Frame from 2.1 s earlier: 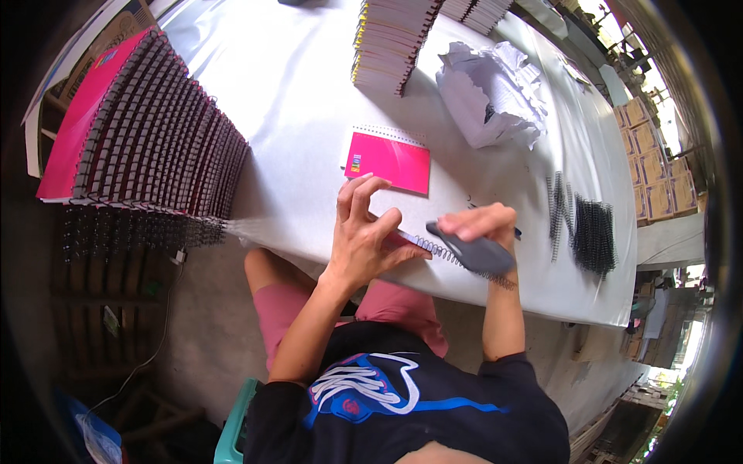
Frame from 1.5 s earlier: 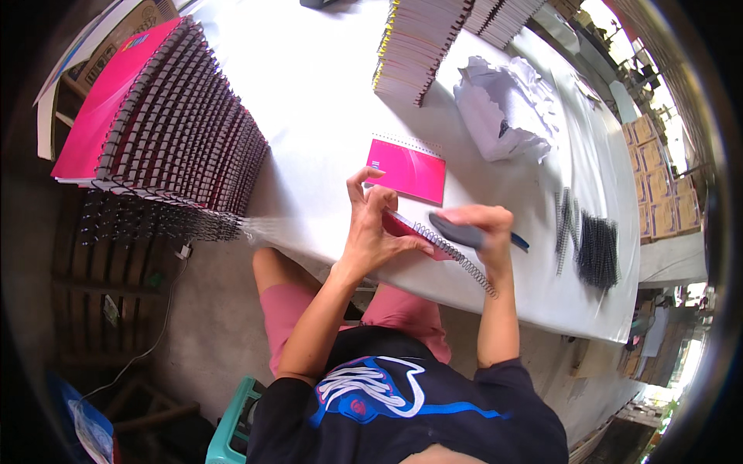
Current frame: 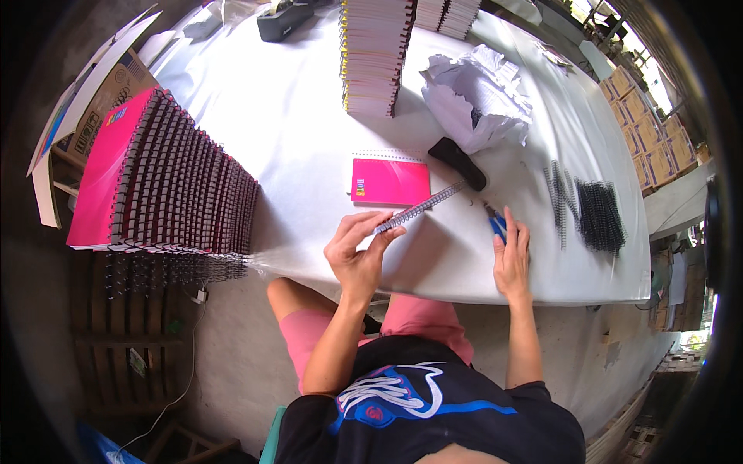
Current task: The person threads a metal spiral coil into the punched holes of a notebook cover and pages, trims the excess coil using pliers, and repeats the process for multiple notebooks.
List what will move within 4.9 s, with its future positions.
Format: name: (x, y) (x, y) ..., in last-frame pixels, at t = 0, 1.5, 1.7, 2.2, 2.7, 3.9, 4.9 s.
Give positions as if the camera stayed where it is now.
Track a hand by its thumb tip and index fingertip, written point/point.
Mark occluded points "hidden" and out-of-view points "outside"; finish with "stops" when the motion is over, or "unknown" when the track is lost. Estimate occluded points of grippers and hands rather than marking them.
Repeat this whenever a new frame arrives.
pink notebook: (403, 218) (366, 234) (151, 104) (116, 168) (104, 165) stops
pink notebook: (390, 180) (390, 180) (390, 180) (390, 180) (391, 182) (398, 217) (392, 228)
black spiral coil: (418, 209) (341, 211) (104, 84) (82, 186) hidden hidden hidden
blue-handled pliers: (496, 220) (515, 233) stops
left hand: (398, 229)/(386, 211) (317, 311)/(249, 297) (67, 319)/(36, 299) (73, 252)/(69, 193) (388, 199)/(363, 135) (432, 227)/(420, 203) (430, 236)/(413, 222)
right hand: (494, 238)/(509, 213) (415, 209)/(426, 131) (196, 36)/outside (123, 126)/(137, 80) (389, 191)/(393, 144) (421, 236)/(420, 214) (458, 230)/(448, 215)

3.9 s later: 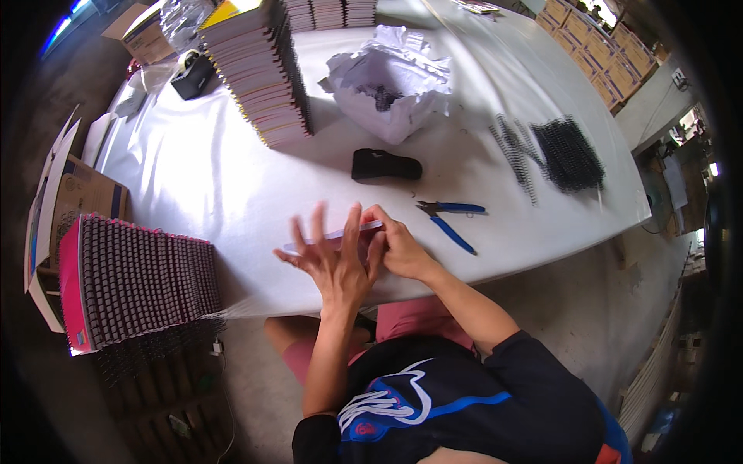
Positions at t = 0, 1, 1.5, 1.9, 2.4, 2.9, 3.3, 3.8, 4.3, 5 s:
pink notebook: (337, 237) (334, 249) (334, 251) (339, 251) (335, 252) (344, 251) (340, 254) (324, 243) (359, 249) (306, 229)
black spiral coil: hidden (400, 222) (410, 233) (407, 239) (413, 240) (420, 255) (400, 249) (403, 245) (381, 238) (320, 218)
black rubber pad: (385, 166) (385, 166) (385, 166) (385, 166) (378, 175) (406, 229) (387, 225) (351, 251) (323, 236) (369, 177)
blue-handled pliers: (447, 218) (447, 218) (447, 218) (447, 218) (447, 218) (447, 218) (447, 218) (447, 218) (447, 218) (359, 274)
left hand: (375, 234)/(352, 216) (378, 243)/(353, 236) (380, 244)/(351, 237) (378, 247)/(341, 238) (377, 252)/(338, 244) (379, 250)/(342, 240) (376, 254)/(335, 240) (365, 247)/(303, 225) (364, 246)/(305, 226) (319, 251)/(293, 242)
right hand: (371, 244)/(362, 223) (397, 231)/(381, 219) (395, 239)/(390, 231) (391, 242)/(376, 226) (398, 178)/(388, 161) (409, 227)/(400, 218) (389, 224)/(372, 219) (371, 230)/(351, 228) (358, 219)/(334, 217) (372, 293)/(358, 263)

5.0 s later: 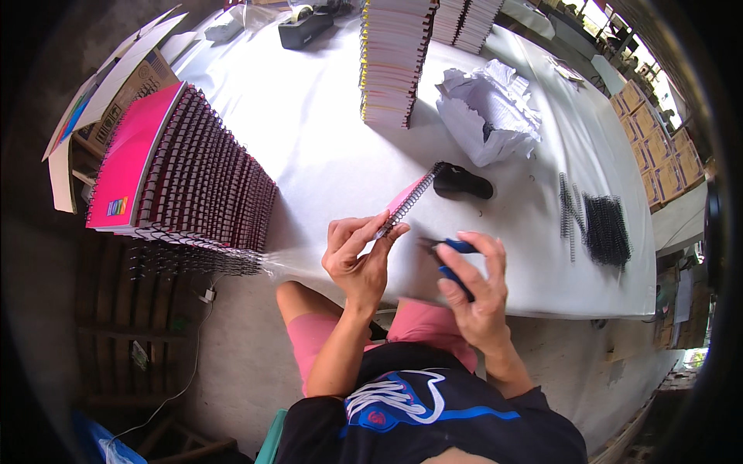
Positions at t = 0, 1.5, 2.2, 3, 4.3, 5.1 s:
pink notebook: (403, 203) (116, 74) (132, 159) (122, 179) (122, 179) hidden
black spiral coil: (410, 201) (138, 51) (214, 134) (211, 149) hidden hidden
blue-handled pliers: (448, 258) hidden (500, 241) (500, 241) (500, 241) (483, 240)
stack of pink spiral notebooks: (188, 180) (188, 180) (188, 180) (209, 185) (200, 213) (203, 264)
left hand: (400, 229)/(385, 210) (54, 228)/(33, 217) (113, 218)/(99, 176) (171, 262)/(180, 229) (198, 262)/(202, 228) (261, 272)/(248, 268)
right hand: (441, 282)/(443, 249) outside (185, 72)/(173, 76) (283, 180)/(272, 150) (338, 217)/(334, 174) (490, 247)/(492, 222)

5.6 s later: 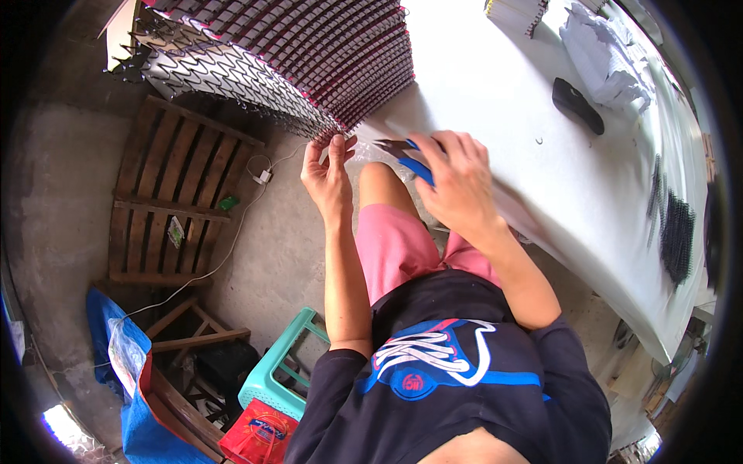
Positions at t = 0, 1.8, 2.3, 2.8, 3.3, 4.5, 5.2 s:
blue-handled pliers: (409, 155) (373, 138) (380, 133) (374, 135) (371, 134) stops
left hand: (334, 135)/(336, 132) (330, 135)/(337, 135) (332, 137)/(330, 130) (324, 142)/(329, 135) (278, 137)/(324, 126) (316, 125)/(320, 129) (317, 129)/(318, 128)
right hand: (419, 173)/(418, 135) (389, 149)/(383, 120) (397, 142)/(387, 112) (393, 150)/(380, 122) (383, 146)/(380, 115) (383, 148)/(377, 124) (377, 142)/(376, 112)

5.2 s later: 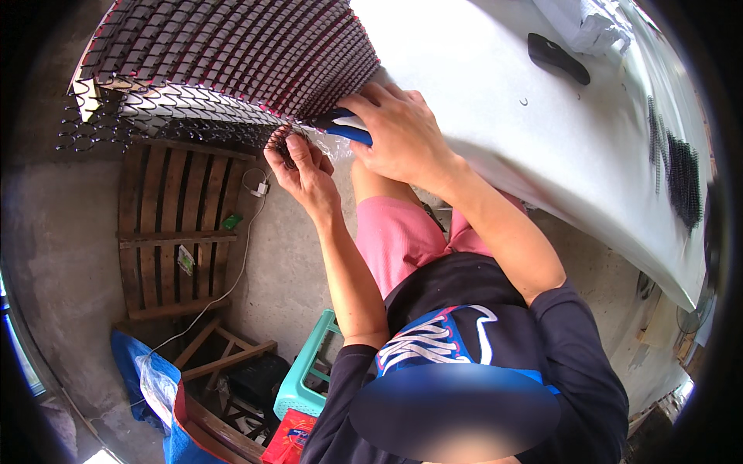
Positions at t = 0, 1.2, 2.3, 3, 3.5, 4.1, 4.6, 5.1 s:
blue-handled pliers: (342, 124) (335, 126) (330, 123) (585, 155) (606, 161) (348, 123) (339, 126) (329, 122)
bunch of black coil offcuts: (286, 146) (281, 145) (274, 173) (568, 4) hidden hidden hidden hidden
left hand: (289, 136)/(291, 134) (288, 132)/(287, 128) (269, 160)/(268, 153) unknown
right hand: (353, 135)/(345, 105) (354, 136)/(343, 112) (349, 136)/(338, 108) (580, 162)/(592, 142) (596, 165)/(606, 141) (367, 139)/(349, 95) (351, 139)/(340, 102) (350, 131)/(336, 103)

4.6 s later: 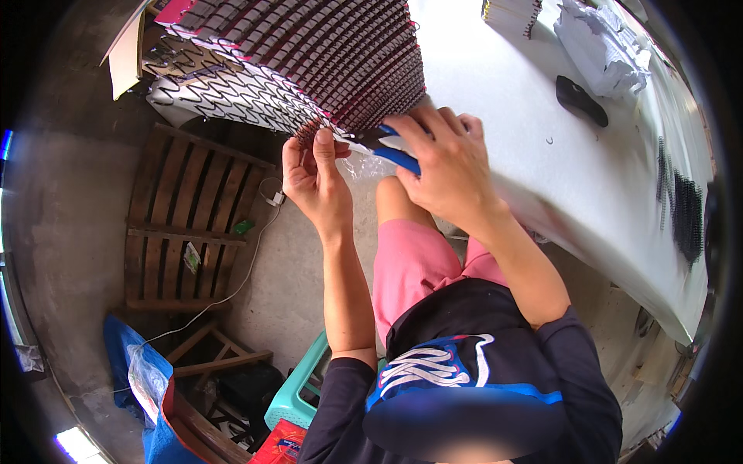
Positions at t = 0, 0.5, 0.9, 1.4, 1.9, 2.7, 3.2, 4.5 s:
blue-handled pliers: (389, 145) (378, 140) (384, 136) (377, 138) (376, 129) (378, 124) (368, 127) (369, 119)
bunch of black coil offcuts: hidden (307, 136) (309, 141) (309, 142) (306, 140) (318, 158) (297, 141) (291, 146)
left hand: (320, 131)/(322, 125) (318, 129)/(320, 126) (319, 133)/(320, 130) (318, 132)/(322, 131) (317, 135)/(314, 124) (276, 152)/(303, 128) (305, 119)/(312, 119) (240, 151)/(276, 123)
right hand: (398, 159)/(393, 122) (395, 151)/(387, 123) (396, 150)/(392, 113) (386, 154)/(381, 123) (389, 143)/(383, 107) (388, 140)/(384, 98) (386, 144)/(378, 109) (383, 135)/(377, 90)

